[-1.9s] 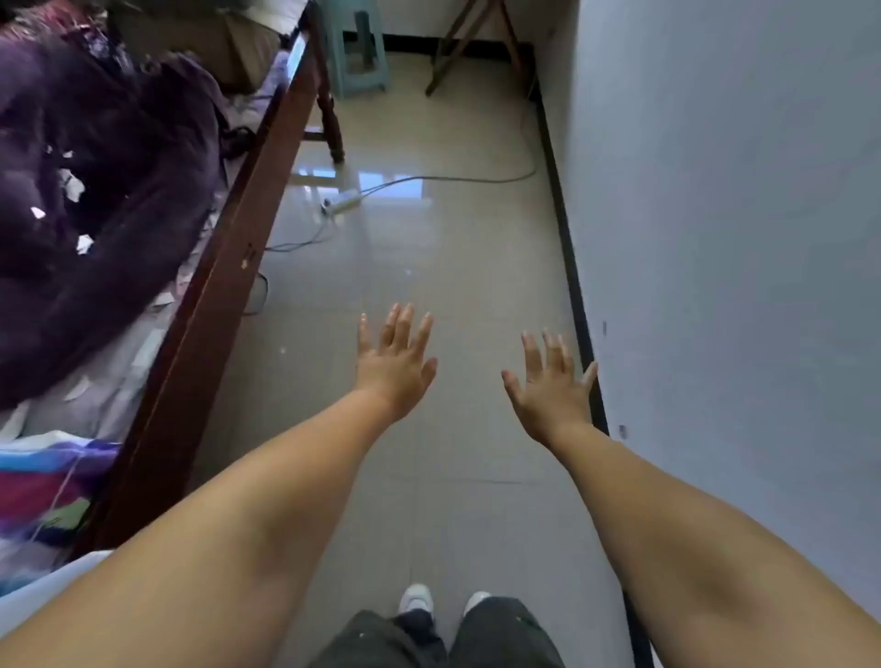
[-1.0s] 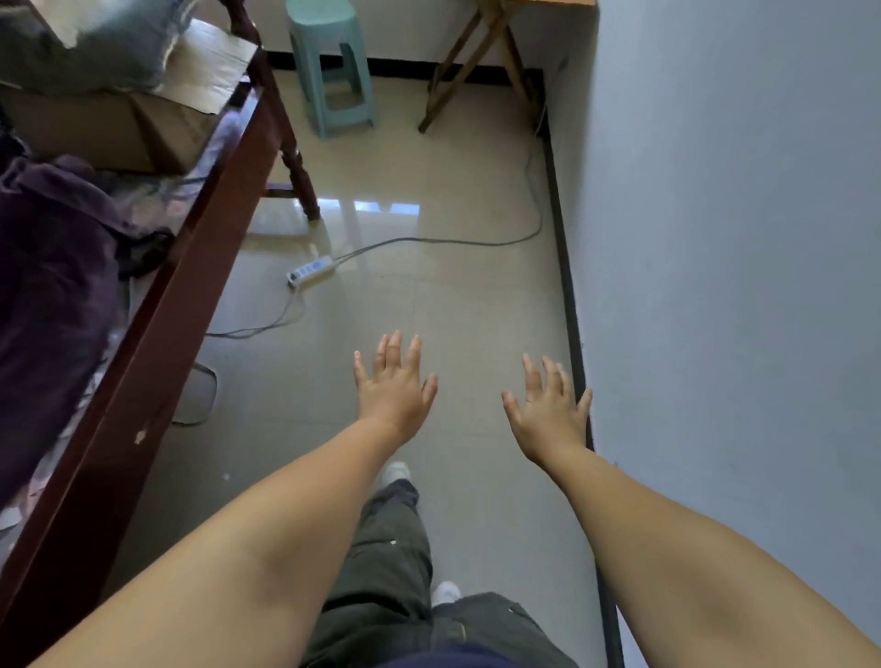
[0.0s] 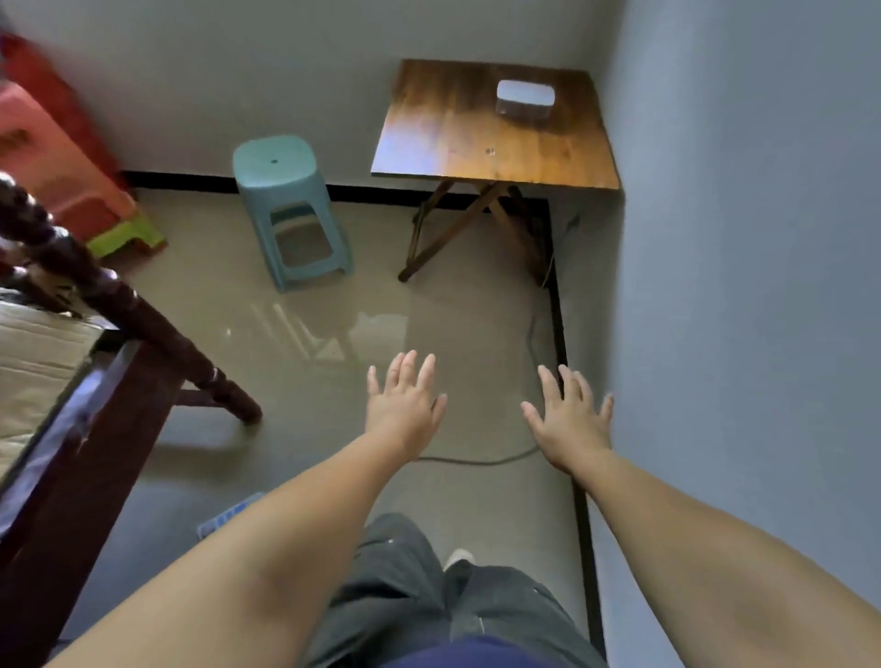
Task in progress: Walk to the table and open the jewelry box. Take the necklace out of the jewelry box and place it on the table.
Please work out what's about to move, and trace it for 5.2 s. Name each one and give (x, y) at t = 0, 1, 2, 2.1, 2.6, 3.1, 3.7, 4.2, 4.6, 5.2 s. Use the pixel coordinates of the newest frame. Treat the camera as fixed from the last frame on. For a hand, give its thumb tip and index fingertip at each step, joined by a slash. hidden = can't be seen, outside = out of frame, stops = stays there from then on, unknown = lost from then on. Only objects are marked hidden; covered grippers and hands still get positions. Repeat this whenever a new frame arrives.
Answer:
silver necklace with pale blue pendant: hidden hidden (511, 56) (511, 56) (511, 56) (506, 45) (500, 31) (438, 85) (437, 89) (460, 45)
left hand: (440, 389)/(427, 351) (497, 124)/(484, 115) (499, 98)/(500, 101) (499, 103)/(499, 102) (490, 98)/(494, 95) (490, 97)/(493, 93) (501, 64)/(503, 72) (440, 108)/(430, 108) (439, 122)/(437, 121) (496, 102)/(497, 106)
right hand: (529, 399)/(547, 365) (538, 120)/(547, 108) (536, 69)/(539, 66) (548, 52)/(550, 51) (538, 68)/(546, 59) (501, 101)/(497, 105) (500, 42)/(498, 43) (445, 141)/(443, 139) (435, 145)/(437, 147) (518, 100)/(521, 101)

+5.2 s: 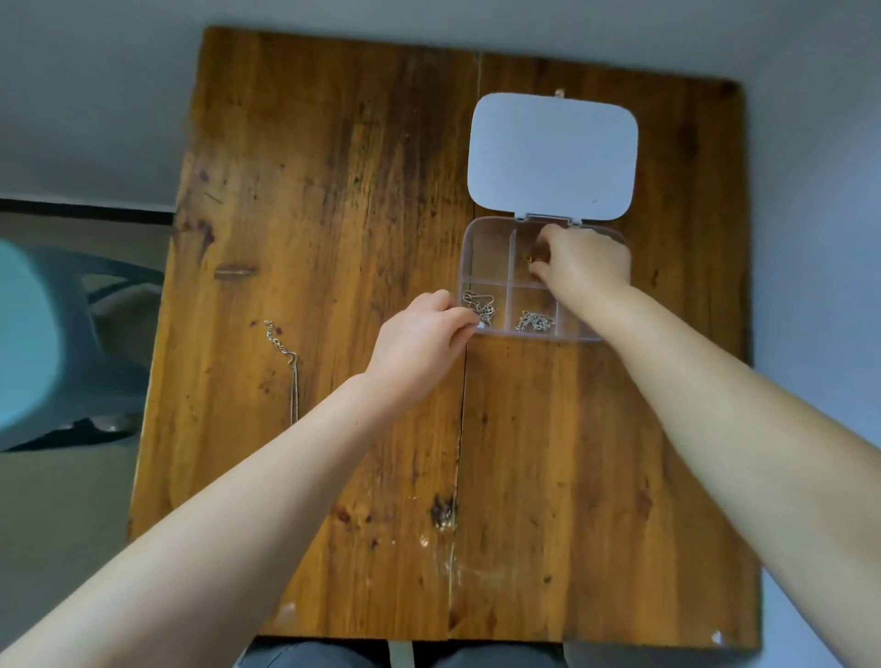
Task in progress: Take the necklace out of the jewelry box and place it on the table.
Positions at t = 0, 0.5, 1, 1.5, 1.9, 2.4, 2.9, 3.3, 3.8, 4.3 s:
gold necklace with red pendant: (533, 258) (530, 257) (553, 278) (533, 276) (385, 436) (361, 456) (383, 488) stops
thin necklace with white flower pendant: (596, 269) (596, 269) (596, 269) (596, 269) (596, 269) (596, 269) (589, 278) (572, 281) (577, 263) (527, 363)
left hand: (469, 324)/(473, 316) (472, 317)/(474, 315) (467, 316)/(472, 318) (536, 277)/(540, 297) (397, 342)/(364, 356) (414, 366)/(420, 335) (475, 316)/(468, 316) (476, 314)/(469, 314) (473, 313)/(471, 292) (485, 342)/(463, 370)
right hand: (537, 254)/(545, 243) (574, 266)/(558, 269) (564, 277)/(545, 282) (543, 244)/(523, 234) (420, 483)/(419, 473) (429, 455)/(428, 451) (626, 289)/(603, 290) (581, 280)/(567, 261) (577, 261)/(571, 264) (570, 390)/(567, 374)

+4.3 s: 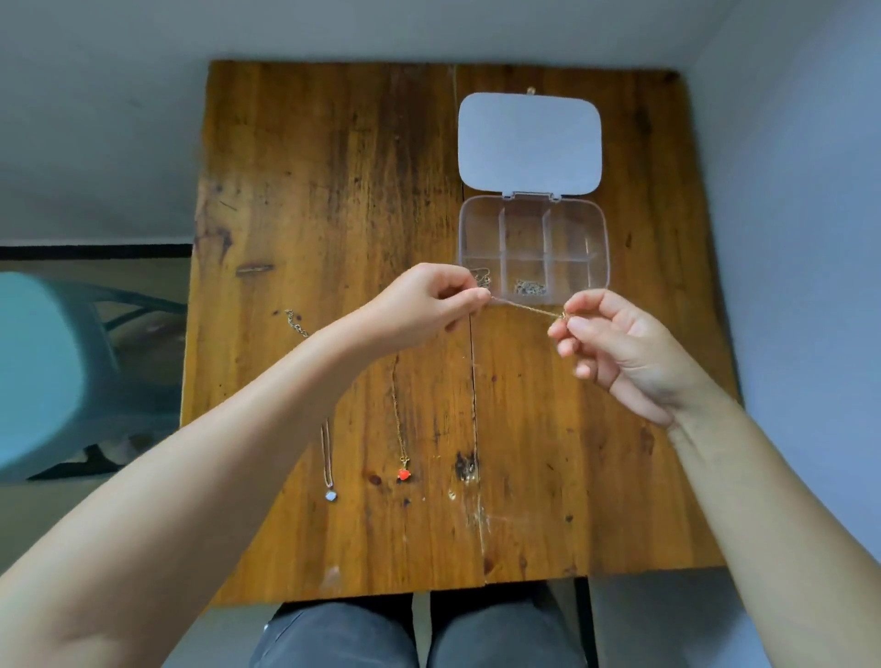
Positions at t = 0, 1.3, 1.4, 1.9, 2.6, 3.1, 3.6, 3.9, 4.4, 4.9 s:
thin necklace with white flower pendant: (526, 307) (470, 416) stops
silver necklace with round white pendant: (480, 278) (471, 286) (474, 283) (478, 282) (548, 410) (544, 419) stops
silver necklace with small clear pendant: (530, 288) (530, 288) (530, 288) (530, 288) (530, 288) (530, 288) (528, 290) (544, 288) (619, 236) (613, 365)
left hand: (488, 290)/(472, 320) (463, 286)/(463, 269) (462, 284)/(464, 268) (458, 283)/(461, 263) (551, 341)/(518, 350) (519, 315)/(522, 283) (487, 293)/(479, 294) (488, 291)/(482, 288) (597, 267)/(592, 304) (619, 335)/(648, 351)
right hand: (566, 321)/(561, 308) (487, 295)/(481, 298) (496, 294)/(486, 290) (493, 285)/(484, 281) (564, 460)/(564, 454) (602, 356)/(590, 350) (534, 297)/(524, 300) (535, 292)/(526, 293) (666, 199)/(645, 195) (688, 366)/(690, 346)

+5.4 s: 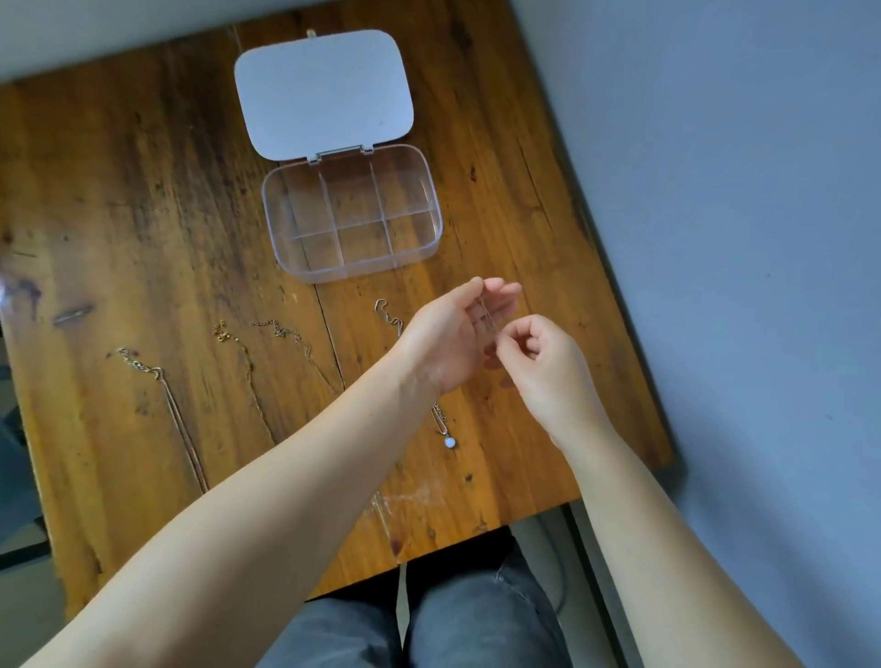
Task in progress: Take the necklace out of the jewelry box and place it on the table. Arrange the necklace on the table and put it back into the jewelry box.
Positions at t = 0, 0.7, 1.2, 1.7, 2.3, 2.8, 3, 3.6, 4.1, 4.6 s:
silver necklace with pale blue pendant: (175, 413) (175, 413) (175, 413) (174, 412) (139, 397) (296, 155) (296, 153) (307, 208) stops
gold necklace with red pendant: (251, 380) (251, 380) (251, 380) (251, 380) (251, 380) (251, 380) (251, 380) (251, 380) (251, 380) (260, 405)
silver necklace with small clear pendant: (489, 320) (489, 354) (443, 337) stops
left hand: (480, 286)/(503, 289) (455, 260)/(453, 262) (267, 386)/(270, 401) (216, 483)/(207, 486) (54, 408)/(50, 421) (229, 174)/(238, 168) (246, 166)/(257, 154) (268, 422)/(249, 442) (274, 467)/(272, 452) (277, 480)/(264, 476)
right hand: (499, 334)/(493, 337) (517, 415)/(521, 411) (403, 371)/(391, 373) (193, 444)/(176, 440) (188, 361)/(162, 386) (290, 102)/(278, 105) (285, 113)/(276, 115) (271, 360)/(263, 364) (267, 462)/(242, 461) (286, 476)/(269, 461)

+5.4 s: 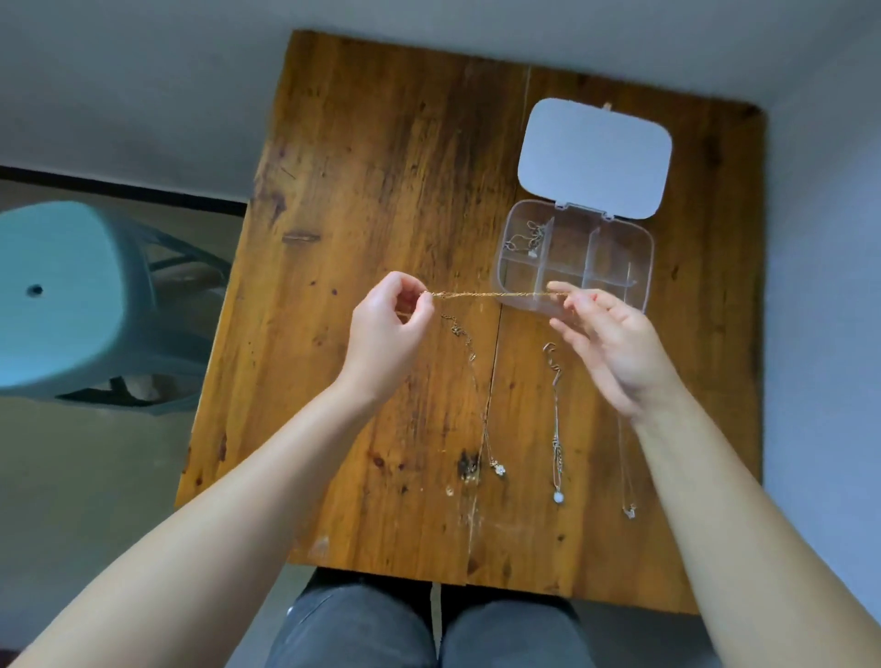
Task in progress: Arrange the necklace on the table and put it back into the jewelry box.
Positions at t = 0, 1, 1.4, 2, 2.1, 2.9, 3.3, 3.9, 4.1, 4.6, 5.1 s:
gold necklace with red pendant: (489, 293) (572, 254) stops
silver necklace with round white pendant: (556, 421) (556, 421) (561, 369) (621, 353) (627, 343) (517, 281) stops
silver necklace with small clear pendant: (625, 466) (625, 466) (625, 466) (625, 466) (625, 466) (625, 466) (633, 452) (657, 347) (629, 282) (565, 292) (565, 292)
left hand: (426, 294)/(428, 300) (532, 358)/(544, 343) (539, 350)/(546, 331) (600, 399)/(610, 399) (608, 379)/(607, 405) (561, 325)/(584, 332) (602, 356)/(628, 348) (635, 278)/(646, 287) (564, 226)/(573, 224) (532, 270)/(544, 274) (457, 333)/(454, 330)
right hand: (569, 297)/(557, 307) (582, 410)/(575, 392) (553, 377)/(565, 358) (641, 313)/(638, 303) (670, 278)/(675, 255) (672, 356)/(653, 351) (620, 521)/(633, 516) (651, 378)/(638, 389) (677, 312)/(666, 311) (597, 330)/(587, 315) (494, 474)/(497, 468)

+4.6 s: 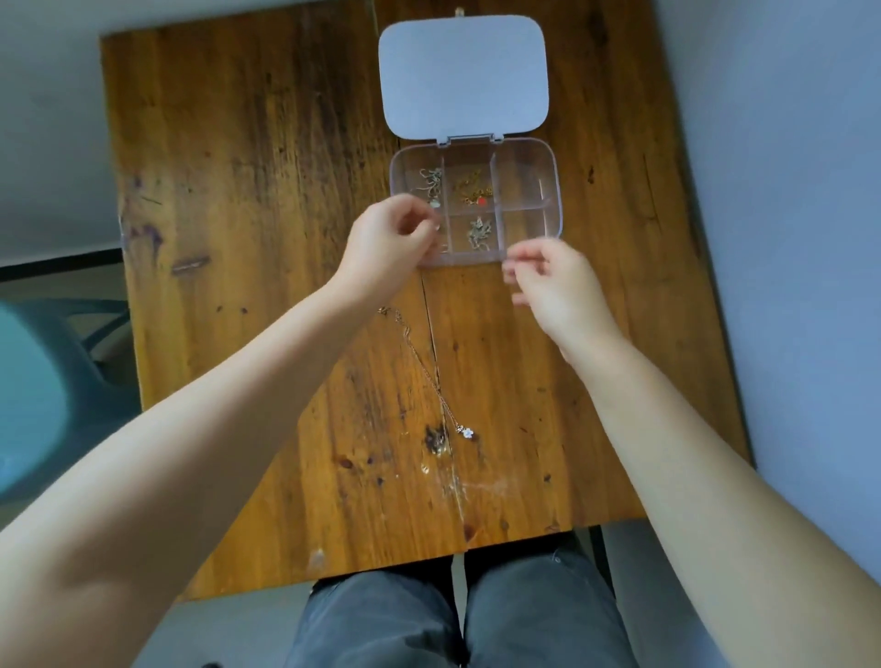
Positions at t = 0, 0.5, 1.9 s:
thin necklace with white flower pendant: (425, 370) (429, 373) (664, 361)
left hand: (426, 225)/(441, 225) (383, 312)/(382, 310) (370, 107)/(336, 95)
right hand: (516, 265)/(502, 253) (464, 439)/(467, 432) (551, 93)/(557, 83)

